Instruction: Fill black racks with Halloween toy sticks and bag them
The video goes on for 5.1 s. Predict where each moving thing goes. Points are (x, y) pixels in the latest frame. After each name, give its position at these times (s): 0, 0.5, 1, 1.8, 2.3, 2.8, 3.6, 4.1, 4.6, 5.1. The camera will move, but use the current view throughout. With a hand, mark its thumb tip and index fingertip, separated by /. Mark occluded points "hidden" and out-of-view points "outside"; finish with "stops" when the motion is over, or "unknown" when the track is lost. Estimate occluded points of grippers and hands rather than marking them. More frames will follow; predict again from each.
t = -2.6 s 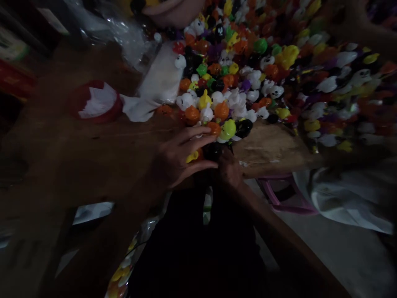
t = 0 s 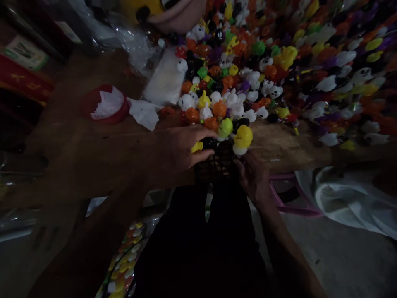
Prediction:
yellow toy stick with white ball: (243, 138) hidden hidden (224, 149) hidden hidden hidden hidden hidden hidden
lime-yellow toy stick with red ball: hidden hidden hidden (295, 115) (266, 143) (231, 149) (228, 142) stops
left hand: (212, 149)/(217, 135) (209, 134)/(213, 124) (222, 141)/(220, 130) (222, 139)/(225, 137) (221, 138)/(223, 135) unknown
right hand: (235, 161)/(232, 156) (232, 147)/(230, 146) (220, 144)/(213, 143) (287, 134)/(282, 136) (238, 155)/(238, 155) (221, 153)/(219, 154) (288, 124)/(281, 121) (287, 105)/(283, 105) (245, 159)/(240, 155) (235, 150)/(233, 148)

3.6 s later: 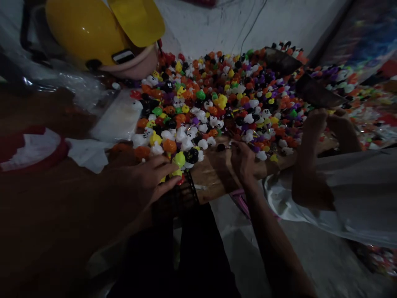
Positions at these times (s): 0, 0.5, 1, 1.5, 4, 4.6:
white toy stick: hidden hidden (197, 166) hidden (184, 175) (184, 175)
yellow toy stick with red ball: hidden hidden hidden hidden (219, 151) (207, 160)
left hand: (178, 174)/(180, 168) (176, 176)/(182, 167) (174, 175)/(175, 161) (176, 177)/(179, 164) (178, 166)/(180, 163) (178, 163)/(177, 161)
right hand: (229, 148)/(225, 146) (229, 132)/(226, 132) (200, 183)/(197, 180) (189, 177)/(189, 174) (213, 151)/(219, 154) (221, 173)/(218, 166)

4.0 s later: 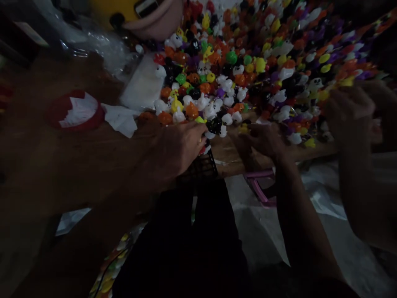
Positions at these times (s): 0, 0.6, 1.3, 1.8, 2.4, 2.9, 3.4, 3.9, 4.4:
yellow toy stick with red ball: (244, 128) (233, 139) (231, 134) (220, 136) (217, 140) (220, 133) stops
left hand: (202, 137)/(204, 135) (202, 134)/(201, 133) (205, 134)/(203, 138) (200, 136)/(202, 137) (210, 134)/(207, 135) (161, 153)/(150, 142) (181, 156)/(180, 159) (177, 164)/(181, 165) (184, 160)/(182, 165)
right hand: (239, 127)/(244, 132) (244, 152)/(241, 145) (210, 148)/(210, 147) (210, 150)/(209, 148) (205, 152)/(204, 149) (209, 153)/(211, 144) (220, 148)/(219, 146) (212, 141)/(207, 126) (272, 137)/(270, 129)

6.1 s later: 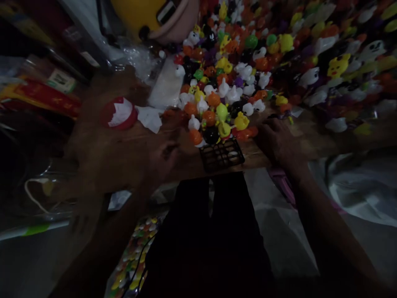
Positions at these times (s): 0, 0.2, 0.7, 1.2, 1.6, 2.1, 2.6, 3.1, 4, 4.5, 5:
black plastic grid rack: (221, 155) (224, 153) (224, 153) (228, 150) (228, 152) (226, 154) (228, 150) (228, 150) (226, 155) stops
orange pumpkin toy stick: (247, 133) (262, 135) (223, 150) (215, 146) (215, 146) (201, 150) (201, 149) (204, 146) stops
left hand: (176, 144)/(177, 143) (198, 158)/(197, 147) (207, 160)/(203, 147) (207, 160)/(204, 148) (204, 158)/(201, 150) (205, 160)/(205, 157) (204, 158)/(206, 157) (205, 157)/(206, 157) (211, 158)/(208, 156) stops
right hand: (256, 136)/(255, 130) (255, 149)/(255, 148) (211, 159)/(215, 162) (206, 154)/(210, 157) (207, 156)/(209, 158) (205, 162)/(202, 163) (201, 156)/(200, 156) (203, 155)/(203, 151) (264, 145)/(257, 139) (268, 98)/(269, 104) (280, 136)/(281, 141)

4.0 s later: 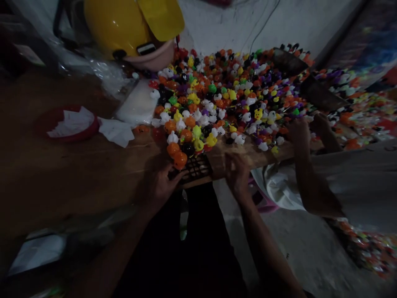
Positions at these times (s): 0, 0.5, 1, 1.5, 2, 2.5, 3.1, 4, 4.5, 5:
white ghost toy stick: hidden hidden (215, 153) (213, 153) (221, 160) (200, 155) (197, 159) (192, 164) (191, 160) (191, 160)
left hand: (183, 171)/(179, 169) (181, 170)/(181, 167) (181, 170)/(179, 168) (181, 169)/(182, 169) (181, 169)/(183, 168) (181, 170)/(182, 168) (183, 168)/(183, 167) (183, 167)/(186, 162) (179, 174)/(169, 165) (196, 159)/(201, 152)
right hand: (223, 158)/(218, 153) (222, 125)/(223, 129) (232, 151)/(233, 155) (221, 162)/(218, 159) (211, 170)/(211, 171) (190, 167)/(191, 170) (189, 167)/(189, 165) (192, 168)/(187, 169) (231, 156)/(226, 152) (228, 128)/(225, 127)

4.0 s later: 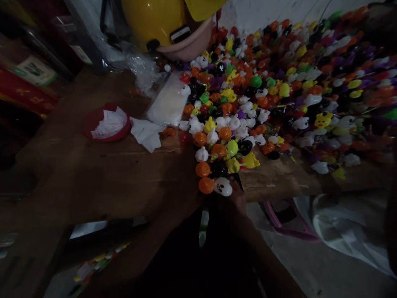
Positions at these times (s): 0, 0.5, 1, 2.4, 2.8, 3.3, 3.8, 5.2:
orange pumpkin toy stick with white ball: hidden hidden hidden (249, 188) (244, 186) (242, 184) stops
left hand: (210, 184)/(215, 178) (205, 195)/(196, 183) (228, 184)/(237, 178) (225, 180)/(228, 178) (221, 174)/(230, 167) (230, 195)/(232, 173) (243, 185)/(246, 178) (246, 179)/(238, 173)
right hand: (220, 185)/(214, 186) (276, 183)/(268, 175) (273, 136)/(268, 134) (229, 183)/(226, 179) (227, 183)/(225, 179) (226, 185)/(223, 185) (278, 171)/(273, 166) (257, 183)/(256, 181)

